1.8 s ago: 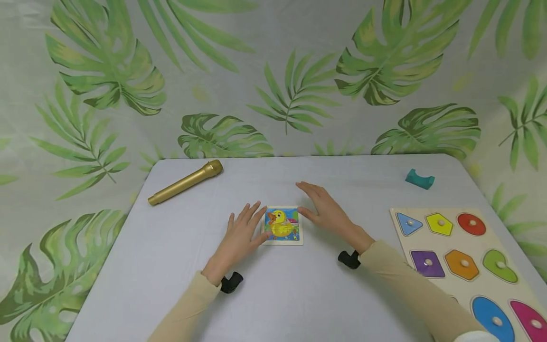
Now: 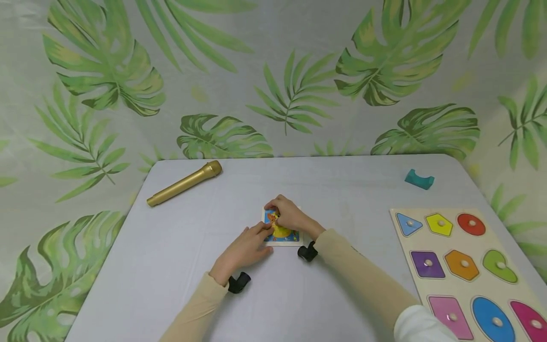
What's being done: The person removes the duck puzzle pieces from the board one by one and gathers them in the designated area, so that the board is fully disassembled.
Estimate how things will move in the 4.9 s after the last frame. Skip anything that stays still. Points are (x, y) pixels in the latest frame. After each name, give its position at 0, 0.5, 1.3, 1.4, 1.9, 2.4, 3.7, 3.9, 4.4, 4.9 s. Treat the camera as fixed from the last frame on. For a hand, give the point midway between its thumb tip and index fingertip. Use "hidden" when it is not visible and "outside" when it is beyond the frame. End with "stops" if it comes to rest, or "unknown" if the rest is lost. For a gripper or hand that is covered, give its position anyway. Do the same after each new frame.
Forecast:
blue puzzle piece with orange duck beak: (270, 215) (270, 215) (276, 212) (283, 211) (315, 209) stops
puzzle piece with yellow duck head: (277, 215) (277, 215) (277, 215) (277, 215) (277, 215) (277, 215) (280, 217) (280, 217) (280, 215) (291, 207)
left hand: (277, 237) (277, 238) (276, 238) (276, 237) (277, 237) (285, 237) (288, 240) unknown
right hand: (276, 215) (276, 214) (280, 206) (287, 204) (318, 204) (317, 205) (285, 214) (285, 214) (284, 210) (296, 202)

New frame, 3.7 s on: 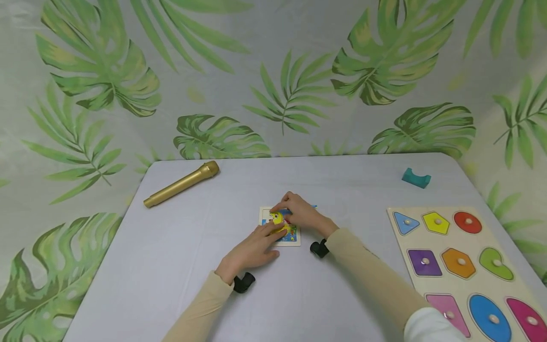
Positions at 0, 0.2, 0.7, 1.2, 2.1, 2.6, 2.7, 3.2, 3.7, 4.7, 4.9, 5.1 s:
puzzle piece with yellow duck head: (278, 217) (278, 217) (278, 215) (289, 207) (326, 208) stops
blue corner puzzle piece with pink and green patch: (290, 215) (290, 215) (290, 215) (290, 215) (290, 215) (290, 215) (290, 215) (290, 215) (291, 215) (291, 213) (303, 208) (322, 204)
right hand: (283, 214) (283, 214) (281, 210) (294, 202) (330, 204) (329, 205) (329, 206) (303, 209) (292, 217) (295, 208) (307, 202) (324, 199)

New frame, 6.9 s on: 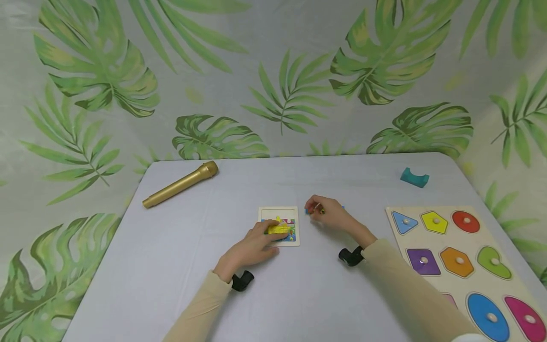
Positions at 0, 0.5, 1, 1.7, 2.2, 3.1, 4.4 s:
puzzle piece with duck tail and pink flower: (291, 225) (290, 224) (289, 224) (328, 220) (338, 222) hidden (339, 223)
right hand: (313, 213) (295, 222) (295, 220) (333, 213) (343, 216) (305, 217) (280, 218)

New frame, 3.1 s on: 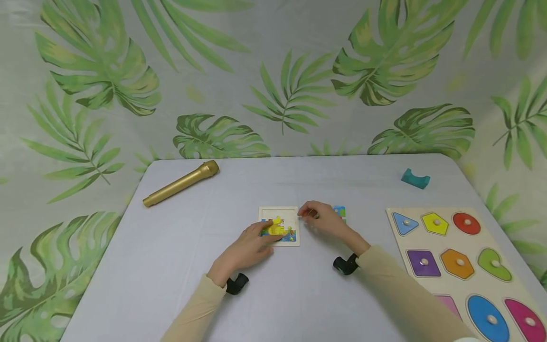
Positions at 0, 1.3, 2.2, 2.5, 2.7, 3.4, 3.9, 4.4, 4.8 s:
yellow duck body puzzle piece: (278, 226) (276, 224) (326, 221) stops
left hand: (281, 241) (277, 243) (276, 243) (276, 242) (276, 242) (276, 242) (276, 242) (267, 240) (267, 241)
right hand: (306, 217) (281, 218) (330, 210) (331, 216) (330, 216) (330, 221) (323, 220) (283, 221) (274, 224)

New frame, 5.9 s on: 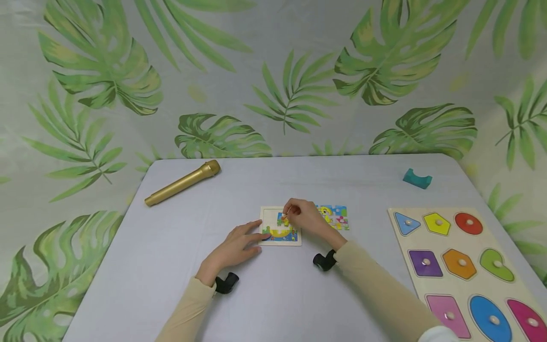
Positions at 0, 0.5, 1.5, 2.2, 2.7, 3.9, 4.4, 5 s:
blue and yellow duck chest puzzle piece: (283, 219) (311, 219) (313, 223) hidden hidden (313, 223) stops
blue corner puzzle piece with water pattern: (291, 236) (291, 236) (291, 236) (292, 236) (292, 235) (329, 233) (346, 240) (345, 240)
left hand: (268, 241) (268, 240) (273, 240) (282, 243) stops
right hand: (290, 215) (317, 214) (319, 223) (296, 230) (296, 231) (334, 223) (348, 231) (345, 231)

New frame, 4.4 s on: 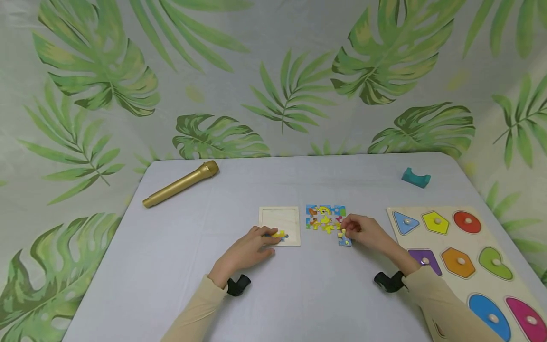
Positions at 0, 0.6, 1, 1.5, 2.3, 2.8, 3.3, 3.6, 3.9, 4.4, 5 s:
puzzle piece with duck belly and water: (281, 236) (281, 236) (281, 236) (278, 235) (286, 234) (323, 236) (326, 240) stops
left hand: (281, 243) (281, 244) (271, 243) (267, 245) (266, 245) (267, 245) (267, 245) (267, 245) (264, 246) stops
right hand: (346, 231) (344, 231) (308, 230) (284, 234) (292, 227) (325, 231) (331, 235) (323, 231) (296, 229) (274, 230) (272, 229)

